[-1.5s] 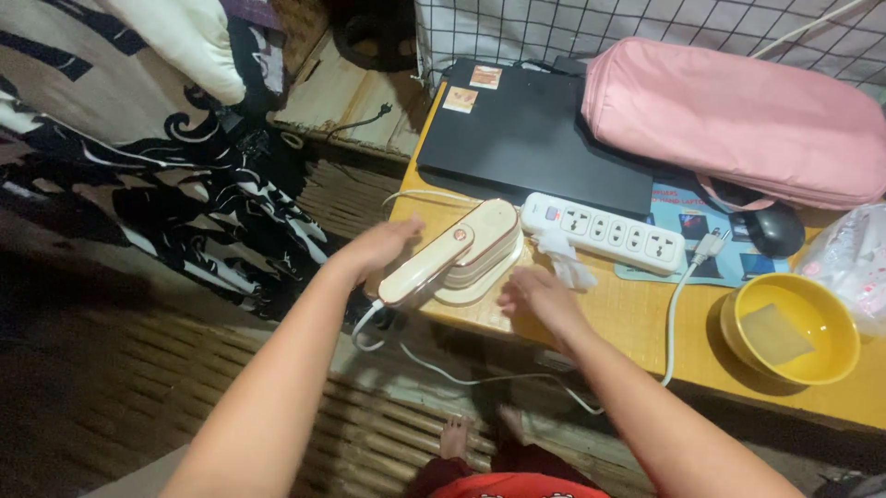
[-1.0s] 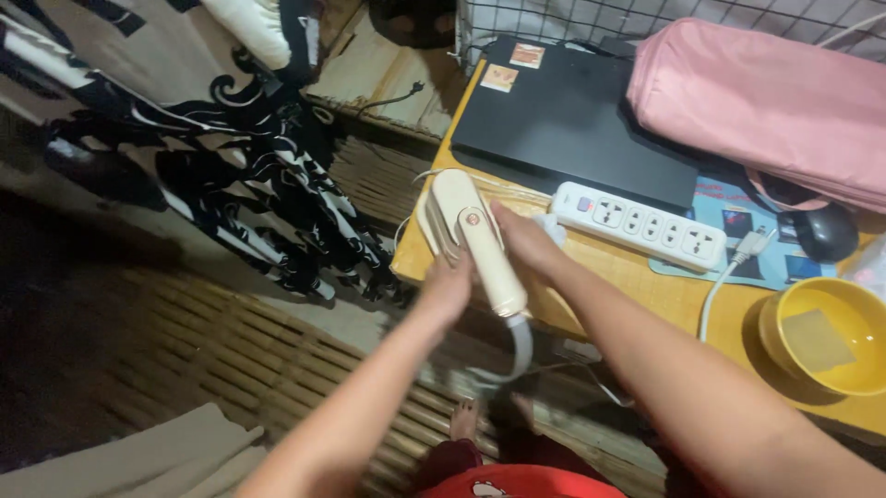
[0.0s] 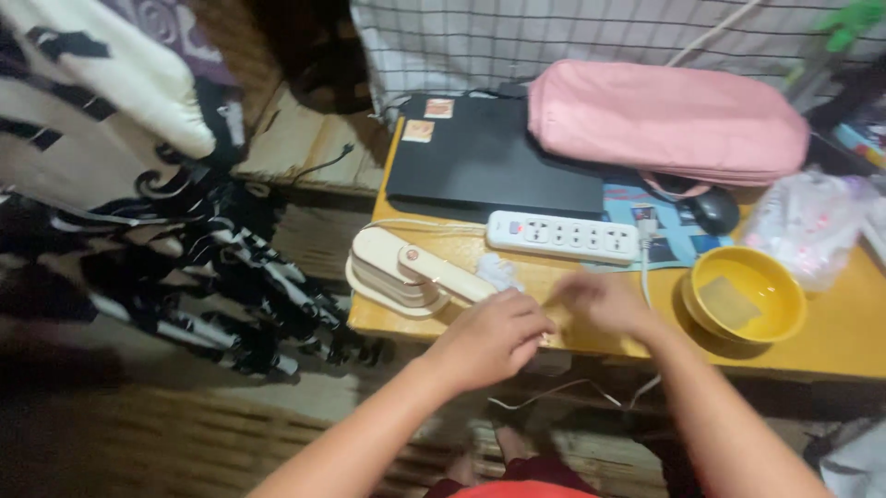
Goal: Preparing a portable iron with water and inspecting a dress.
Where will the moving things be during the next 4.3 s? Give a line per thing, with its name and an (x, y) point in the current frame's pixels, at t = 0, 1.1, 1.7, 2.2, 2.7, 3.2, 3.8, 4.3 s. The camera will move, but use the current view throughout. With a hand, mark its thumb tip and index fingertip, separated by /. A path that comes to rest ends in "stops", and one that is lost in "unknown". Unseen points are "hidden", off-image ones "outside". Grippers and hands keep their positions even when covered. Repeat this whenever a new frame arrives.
cream portable iron: (408, 273) (414, 262) (407, 260) (408, 259) (403, 258) stops
white plug with cord: (645, 227) (572, 219) (553, 215) (548, 196) (544, 213) (532, 213) (538, 217) (542, 221)
left hand: (534, 340)/(545, 331) (505, 279)/(503, 274) stops
right hand: (580, 297)/(563, 287) (569, 227)/(565, 210) (557, 210)/(562, 201) (553, 204)/(565, 193) (543, 218)/(567, 206) (532, 227)/(548, 207) (537, 220)/(553, 217) (547, 220)/(559, 220)

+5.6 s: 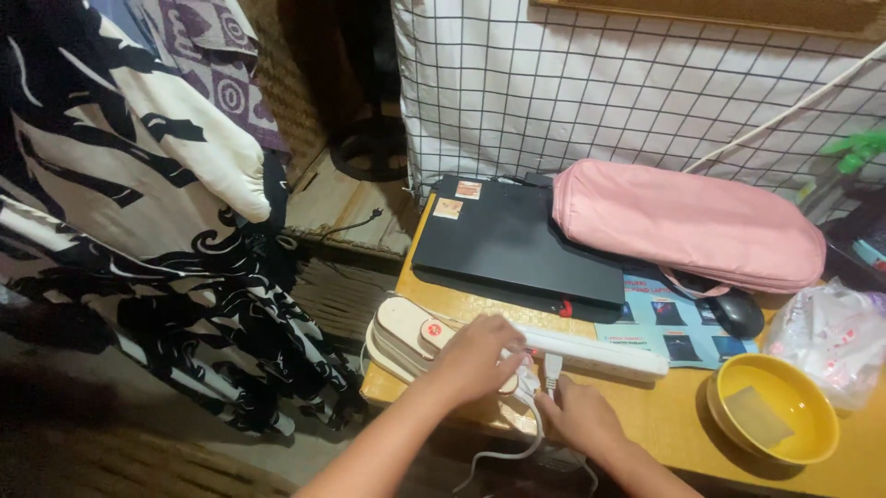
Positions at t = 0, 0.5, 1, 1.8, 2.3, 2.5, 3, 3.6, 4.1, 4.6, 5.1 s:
cream portable iron: (421, 343) (433, 345) (433, 345) (441, 347) (437, 345) (448, 342) (441, 344) (424, 342) (413, 342) (429, 337) (314, 421)
white plug with cord: (552, 368) (542, 332) (522, 313) (562, 326) (562, 326) hidden hidden hidden hidden hidden hidden
white power strip: (588, 354) (563, 333) (532, 326) (591, 321) (595, 318) (611, 325) (611, 325) (611, 325) (611, 325) (611, 325) hidden
left hand: (522, 357)/(521, 342) (502, 312)/(505, 287) (479, 300)/(472, 289) (468, 314)/(471, 300) (437, 321)/(444, 311) (408, 341)/(416, 329) (320, 390)/(326, 375) (226, 369)/(235, 356) (200, 353)/(211, 340) (211, 340)/(220, 327) (51, 204)/(54, 187)
right hand: (537, 397)/(560, 402) (540, 326)/(558, 338) (513, 299)/(531, 308) (602, 347)/(598, 305) (577, 323)/(573, 280) (503, 315)/(508, 309) (441, 310)/(452, 342) (450, 307)/(463, 328) (444, 303)/(466, 326) (455, 303)/(479, 325) (286, 161)/(290, 141)

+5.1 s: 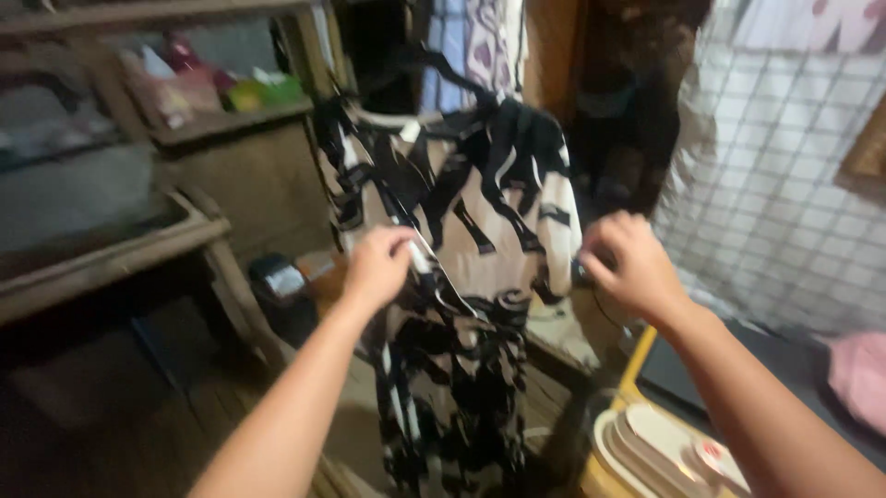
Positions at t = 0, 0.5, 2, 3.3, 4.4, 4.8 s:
black and white patterned dress on a hanger: (450, 297) (444, 287) (398, 349) (402, 320) (417, 322) (428, 313)
left hand: (406, 246)/(411, 236) (386, 135)/(366, 84) (224, 431)/(215, 445) (266, 109)/(287, 137) (252, 168)/(262, 142) (447, 117)/(446, 101)
right hand: (584, 260)/(595, 247) (483, 120)/(494, 90) (513, 283)/(524, 265) (326, 124)/(311, 110) (484, 115)/(486, 89) (521, 141)/(517, 136)

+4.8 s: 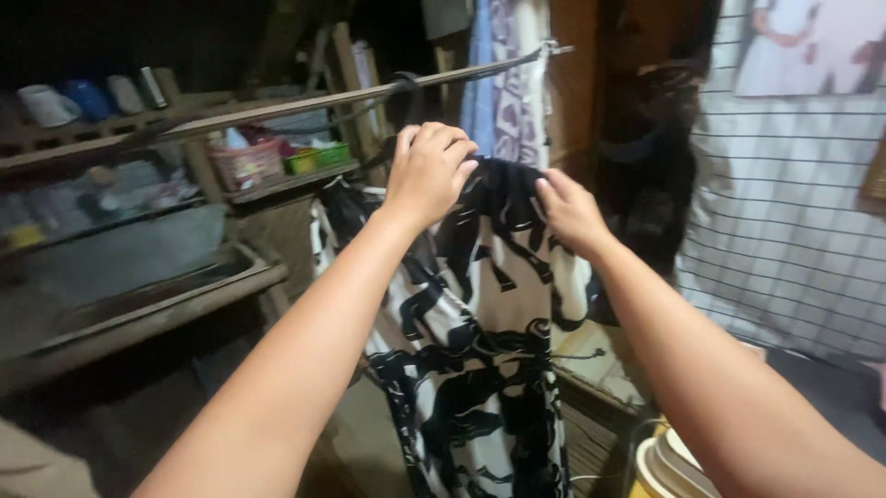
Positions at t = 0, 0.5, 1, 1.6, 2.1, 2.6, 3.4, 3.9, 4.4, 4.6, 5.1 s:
black and white patterned dress on a hanger: (464, 339) (473, 340) (466, 343) (458, 332) (462, 338) (474, 342) (445, 353) (430, 352) (446, 343) (440, 334) (457, 348)
left hand: (472, 166)/(472, 153) (474, 157)/(475, 158) (467, 169)/(480, 153) (472, 154)/(471, 138) (379, 159)/(378, 147) (328, 234)/(309, 216) (324, 237)/(321, 243) (290, 243)/(282, 244) (299, 226)/(292, 229) (296, 225)/(289, 227) (309, 338)/(298, 327)
right hand: (539, 181)/(536, 177) (549, 171)/(548, 178) (524, 178)/(531, 180) (513, 210)/(524, 200) (550, 199)/(561, 184) (547, 176)/(548, 161) (379, 222)/(389, 212) (373, 179)/(373, 194) (383, 142)/(386, 160) (379, 130)/(384, 141) (411, 222)/(415, 214)

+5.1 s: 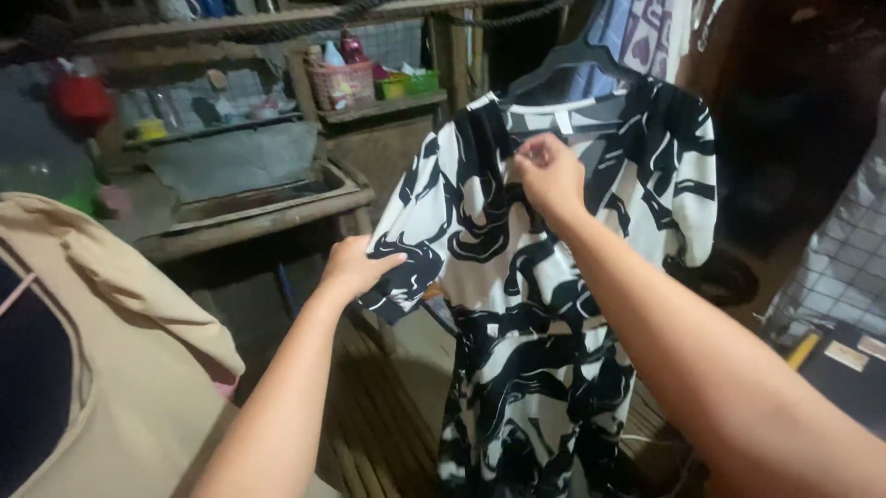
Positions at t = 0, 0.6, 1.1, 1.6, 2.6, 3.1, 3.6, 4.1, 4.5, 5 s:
cream portable iron: (823, 461) (823, 461) (823, 461) (823, 461) outside (882, 444) (858, 428) (840, 421) (832, 427) (824, 430)
black and white patterned dress on a hanger: (537, 297) (543, 301) (517, 279) stops
left hand: (402, 260)/(391, 248) (361, 271)/(357, 270) (388, 287)/(390, 285) (542, 323)/(544, 325) (733, 423)/(732, 420) (737, 399)/(740, 399) (720, 404)/(723, 405) (718, 416)/(719, 415) (721, 418)/(721, 416) (678, 423)/(676, 405)
right hand: (519, 160)/(525, 152) (540, 343)/(538, 342) (652, 397)/(651, 393) (770, 419)/(768, 414) (850, 447)/(855, 486) (840, 448)/outside (842, 438)/outside (852, 434)/outside (851, 435)/outside (853, 435)/outside

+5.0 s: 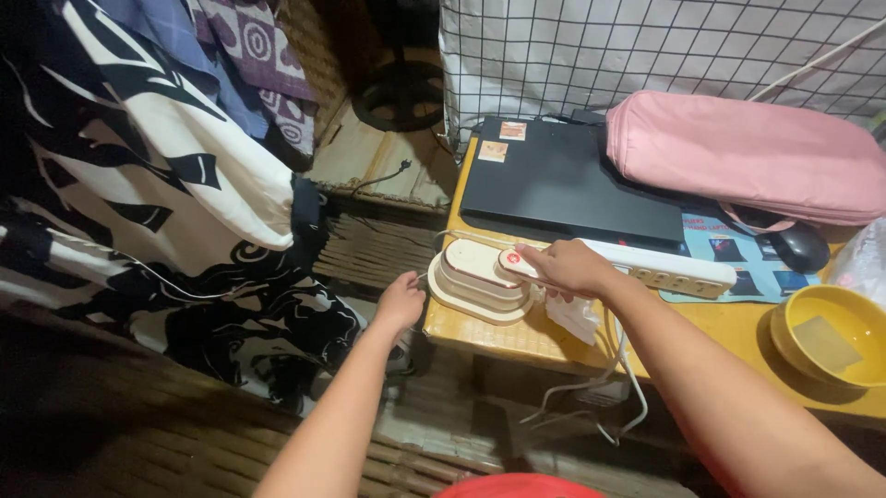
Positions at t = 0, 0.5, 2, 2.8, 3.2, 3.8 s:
cream portable iron: (490, 277) (497, 289) (498, 294) (498, 294) (498, 294) (510, 297)
black and white patterned dress on a hanger: (159, 256) (159, 256) (148, 242) (161, 255) (125, 268) (132, 304)
left hand: (422, 292)/(416, 273) (435, 298)/(439, 284) (344, 157)/(340, 142) outside outside outside
right hand: (518, 248)/(551, 295) (527, 255)/(565, 299) (493, 254)/(500, 259) (505, 245)/(518, 257) (542, 232)/(550, 228) (559, 267)/(569, 286)

